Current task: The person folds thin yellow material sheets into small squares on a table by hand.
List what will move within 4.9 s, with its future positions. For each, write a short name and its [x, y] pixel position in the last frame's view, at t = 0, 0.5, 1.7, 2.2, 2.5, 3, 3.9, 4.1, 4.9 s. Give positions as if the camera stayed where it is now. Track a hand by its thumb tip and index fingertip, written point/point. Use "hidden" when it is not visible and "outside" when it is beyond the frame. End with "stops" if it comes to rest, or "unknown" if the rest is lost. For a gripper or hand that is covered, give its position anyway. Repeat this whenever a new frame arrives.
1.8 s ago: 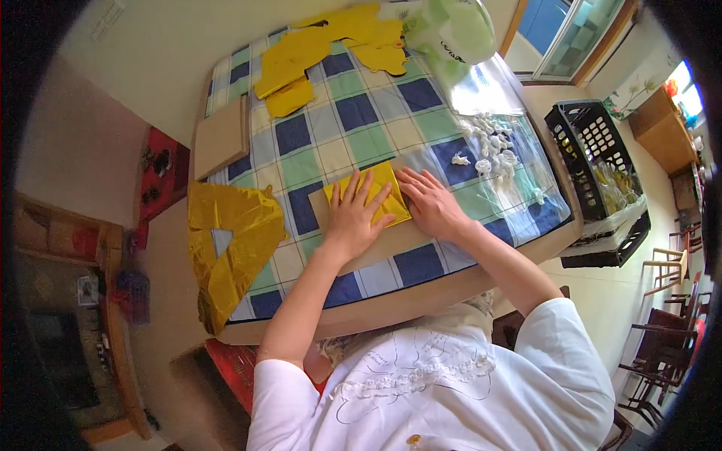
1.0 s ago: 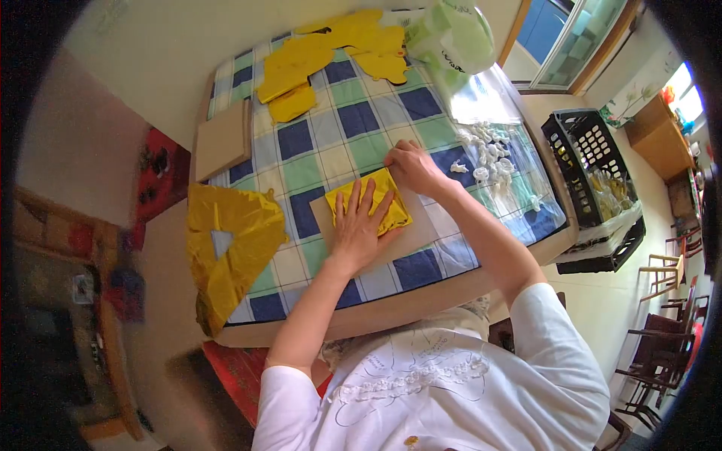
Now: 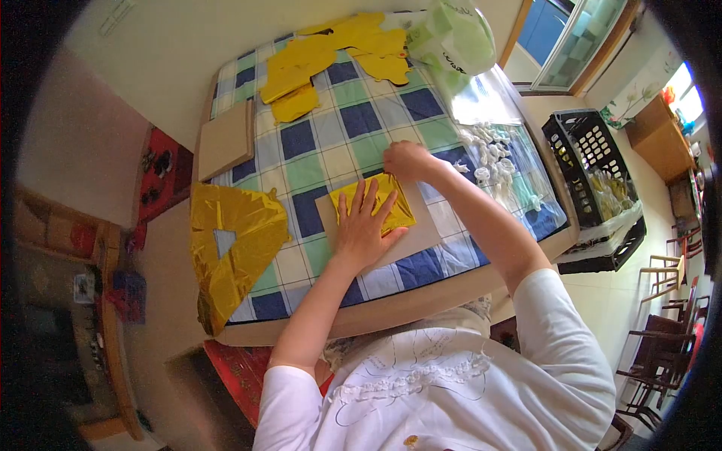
right hand: [390, 169]/[392, 163] [382, 191]/[384, 175] [379, 197]/[373, 182] [363, 198]/[357, 185] [365, 200]/[358, 185] [370, 205]/[361, 191] [375, 201]/[364, 180] [380, 206]/[370, 182] [388, 206]/[382, 179]

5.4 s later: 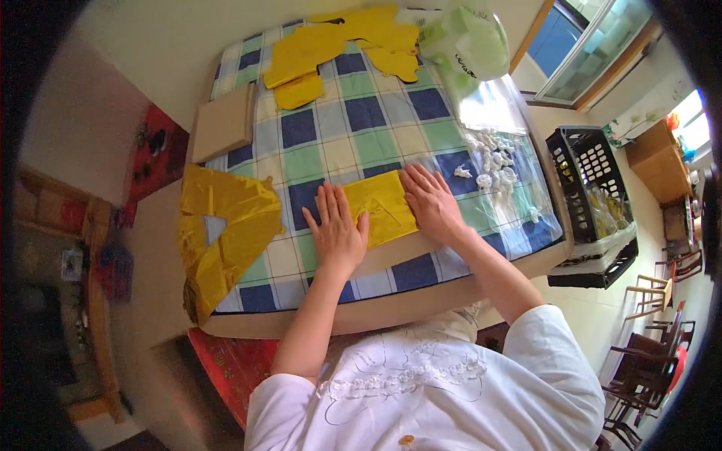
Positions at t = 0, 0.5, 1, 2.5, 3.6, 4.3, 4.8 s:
folded gold foil sheet: [373, 210] [373, 210] [373, 210] [373, 194] stops
brown cardboard sheet: [378, 221] [378, 221] [375, 221] [371, 197] stops
left hand: [363, 214]/[335, 186] [363, 214]/[336, 186] [363, 214]/[336, 186] [364, 199]/[337, 172] [358, 193]/[332, 168] [374, 195]/[364, 165] [331, 216]/[345, 186]
right hand: [408, 196]/[404, 176] [402, 173]/[400, 170] [407, 176]/[411, 167] [395, 181]/[393, 153] [379, 183]/[374, 162] [380, 188]/[376, 164] [378, 191]/[375, 165]

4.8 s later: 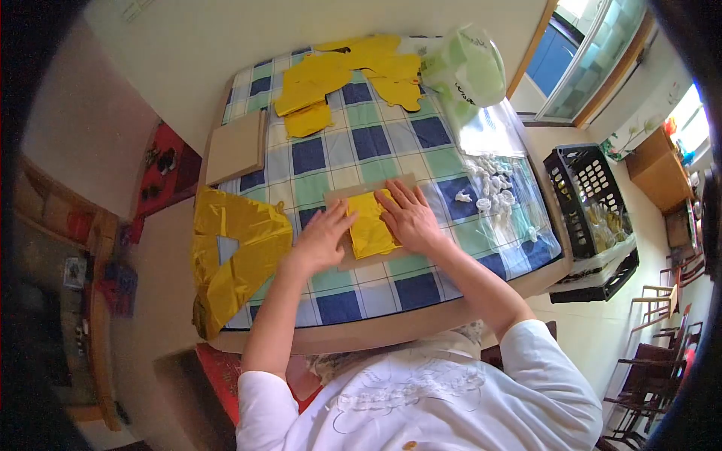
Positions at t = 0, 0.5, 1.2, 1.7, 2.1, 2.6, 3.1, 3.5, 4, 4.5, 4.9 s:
folded gold foil sheet: [376, 222] [376, 221] [375, 222] [377, 216] [377, 213] [376, 213] [374, 210] [376, 213] [375, 213] [372, 207] [372, 208]
left hand: [339, 240]/[353, 211] [353, 238]/[371, 216] [361, 233]/[379, 210] [361, 206]/[364, 198] stops

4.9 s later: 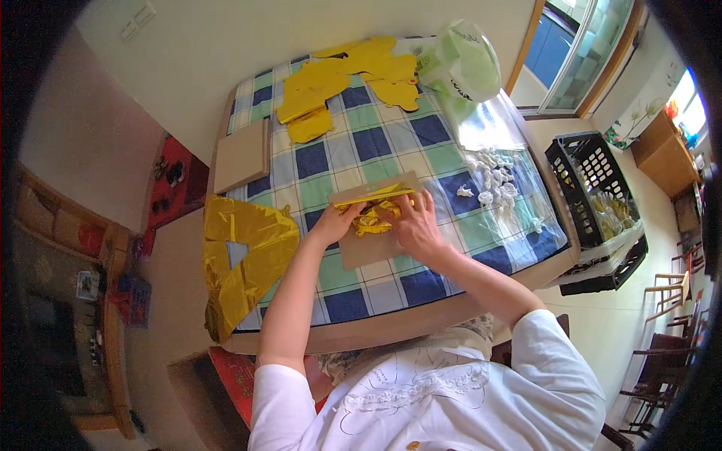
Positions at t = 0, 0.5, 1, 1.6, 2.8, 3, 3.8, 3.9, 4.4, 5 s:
small white ribbon bundle: [464, 191] [464, 191] [464, 191] [464, 191] [464, 191] [464, 191] [462, 191] [446, 198] hidden hidden
left hand: [365, 203]/[364, 196] [365, 202]/[366, 197] [365, 203]/[365, 197] [365, 202]/[367, 196] [364, 204]/[367, 199] [366, 207]/[372, 198] [362, 207]/[369, 197] [361, 207]/[368, 198] [362, 206]/[369, 197] [364, 221]/[374, 206]
right hand: [395, 225]/[379, 206] [394, 273]/[387, 257] [383, 232]/[380, 206] [378, 227]/[381, 201] [376, 238]/[373, 214] [374, 236]/[375, 210] [466, 191]/[463, 185] [445, 204]/[444, 199] [378, 268]/[365, 247] [371, 249]/[370, 227]

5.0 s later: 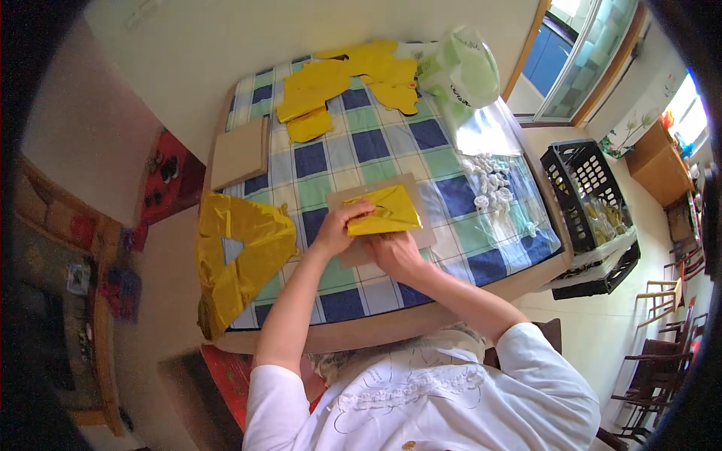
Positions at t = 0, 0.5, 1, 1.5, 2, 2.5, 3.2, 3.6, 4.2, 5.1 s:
left hand: [362, 221]/[372, 207] [363, 231]/[374, 213] [339, 238]/[349, 228] [340, 230]/[339, 229] [351, 231]/[352, 241] [350, 220]/[351, 229] [358, 232]/[357, 238] [355, 233]/[353, 237] [352, 226]/[355, 238] [353, 235]/[345, 237]
right hand: [368, 249]/[367, 227] [378, 221]/[370, 195] [364, 221]/[364, 196] [362, 222]/[361, 198] stops

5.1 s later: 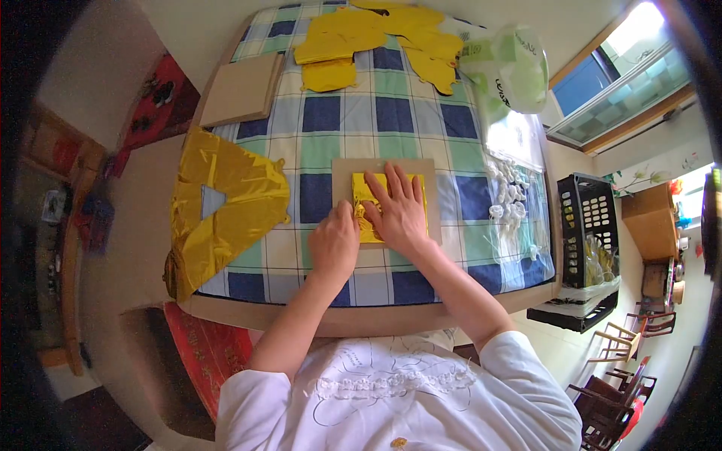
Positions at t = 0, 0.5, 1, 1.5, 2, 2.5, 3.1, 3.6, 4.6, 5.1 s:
left hand: [355, 214]/[346, 214] [354, 203]/[348, 208] [357, 221]/[357, 213] [352, 259]/[354, 251] [350, 227]/[346, 231] [356, 226]/[350, 230] [359, 227]/[354, 235] [357, 230]/[356, 237] [354, 219]/[352, 230] [354, 213]/[354, 221]
right hand: [366, 203]/[371, 172] [368, 208]/[360, 181] [369, 209]/[357, 186] [364, 208]/[357, 182] stops

